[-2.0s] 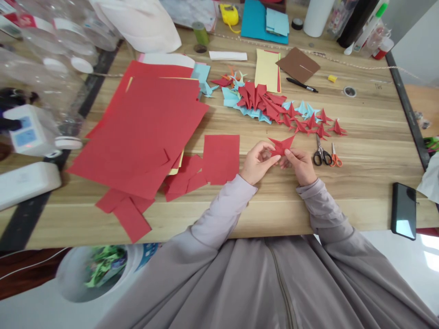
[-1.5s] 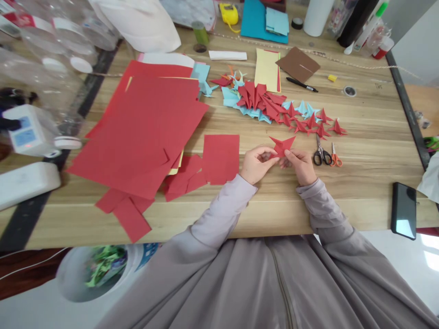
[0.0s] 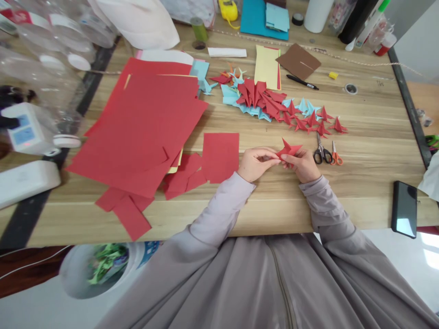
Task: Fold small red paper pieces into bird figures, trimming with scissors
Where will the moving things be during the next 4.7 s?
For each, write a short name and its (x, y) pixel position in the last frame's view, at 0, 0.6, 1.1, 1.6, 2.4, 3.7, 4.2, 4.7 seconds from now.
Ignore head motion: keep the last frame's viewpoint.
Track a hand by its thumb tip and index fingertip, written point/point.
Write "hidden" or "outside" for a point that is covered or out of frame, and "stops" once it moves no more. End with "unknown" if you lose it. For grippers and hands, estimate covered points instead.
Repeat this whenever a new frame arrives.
red origami paper bird: (288, 151) (285, 148) (284, 148) (283, 147) (283, 147) (280, 149) stops
left hand: (283, 162)/(279, 160) (281, 155)/(274, 156) (279, 154)/(273, 154) (280, 153)/(273, 154) (279, 153)/(268, 151) (281, 157)/(273, 148) stops

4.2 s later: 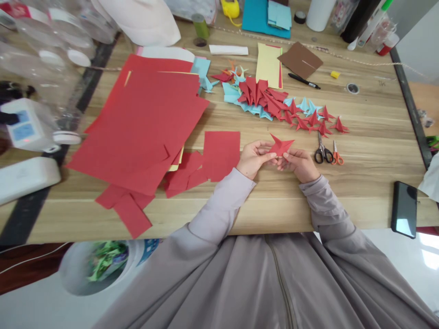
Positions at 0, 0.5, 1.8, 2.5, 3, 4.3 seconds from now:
left hand: (281, 155)/(273, 146) (281, 158)/(274, 148) (273, 145)/(277, 140) (279, 155)/(274, 142) stops
right hand: (283, 154)/(281, 160) (279, 157)/(279, 161) (287, 148)/(290, 156) (279, 156)/(282, 162) (279, 157)/(282, 162) (277, 161)/(278, 156)

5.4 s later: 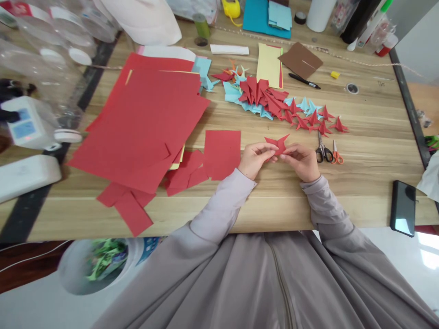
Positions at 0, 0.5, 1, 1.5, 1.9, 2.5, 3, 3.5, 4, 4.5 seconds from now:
right hand: (280, 156)/(283, 156) (280, 153)/(287, 158) (280, 151)/(289, 157) (280, 151)/(289, 157) (280, 152)/(289, 158) (279, 152)/(288, 158) (282, 149)/(288, 155) (280, 155)/(288, 151) (280, 154)/(289, 147) (281, 153)/(285, 144)

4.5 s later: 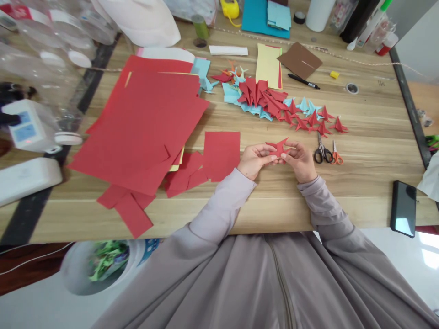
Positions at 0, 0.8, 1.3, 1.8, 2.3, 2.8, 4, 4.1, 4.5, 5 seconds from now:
left hand: (280, 158)/(276, 151) (281, 157)/(276, 151) (280, 156)/(277, 150) (278, 150)/(277, 147) (278, 149)/(273, 147) (283, 154)/(280, 151) (281, 155)/(277, 150) (283, 156)/(276, 151) (280, 152)/(275, 149) (278, 151)/(272, 146)
right hand: (281, 154)/(285, 145) (278, 157)/(283, 143) (282, 153)/(285, 142) (283, 151)/(286, 140) (281, 153)/(287, 146) (281, 154)/(287, 148) (282, 153)/(285, 145) (281, 153)/(284, 145) (281, 153)/(284, 150) (280, 155)/(280, 154)

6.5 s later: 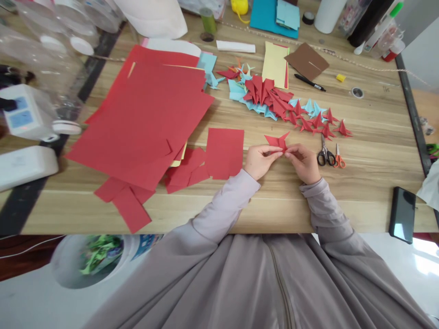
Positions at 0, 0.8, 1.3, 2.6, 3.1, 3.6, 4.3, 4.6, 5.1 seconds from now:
left hand: (283, 153)/(283, 149) (283, 148)/(282, 147) (284, 153)/(282, 149) (284, 151)/(281, 149) (282, 149)/(268, 147) (285, 154)/(269, 147) (286, 156)/(265, 150) (285, 154)/(265, 150) (284, 152)/(268, 146)

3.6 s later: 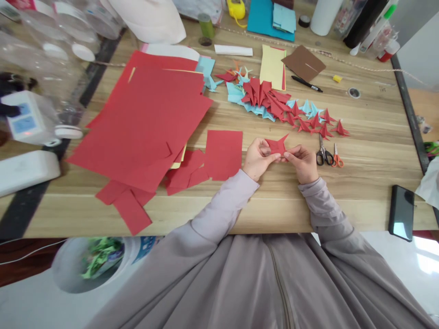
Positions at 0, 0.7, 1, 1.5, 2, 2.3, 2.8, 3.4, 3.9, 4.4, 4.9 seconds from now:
left hand: (284, 154)/(267, 147) (284, 156)/(263, 151) (282, 154)/(263, 150) (282, 152)/(266, 146) (281, 148)/(263, 144) (281, 148)/(262, 143) (282, 150)/(264, 143) (278, 149)/(262, 142) (275, 145)/(261, 142) (275, 145)/(266, 143) (283, 156)/(271, 144)
right hand: (283, 153)/(287, 155) (283, 155)/(287, 150) (285, 153)/(285, 147) (281, 154)/(283, 157) (280, 156)/(280, 159) (276, 156)/(277, 158) (276, 159)/(279, 160) (275, 156)/(276, 159) (276, 156)/(277, 163) (282, 151)/(279, 156) (283, 150)/(283, 160)

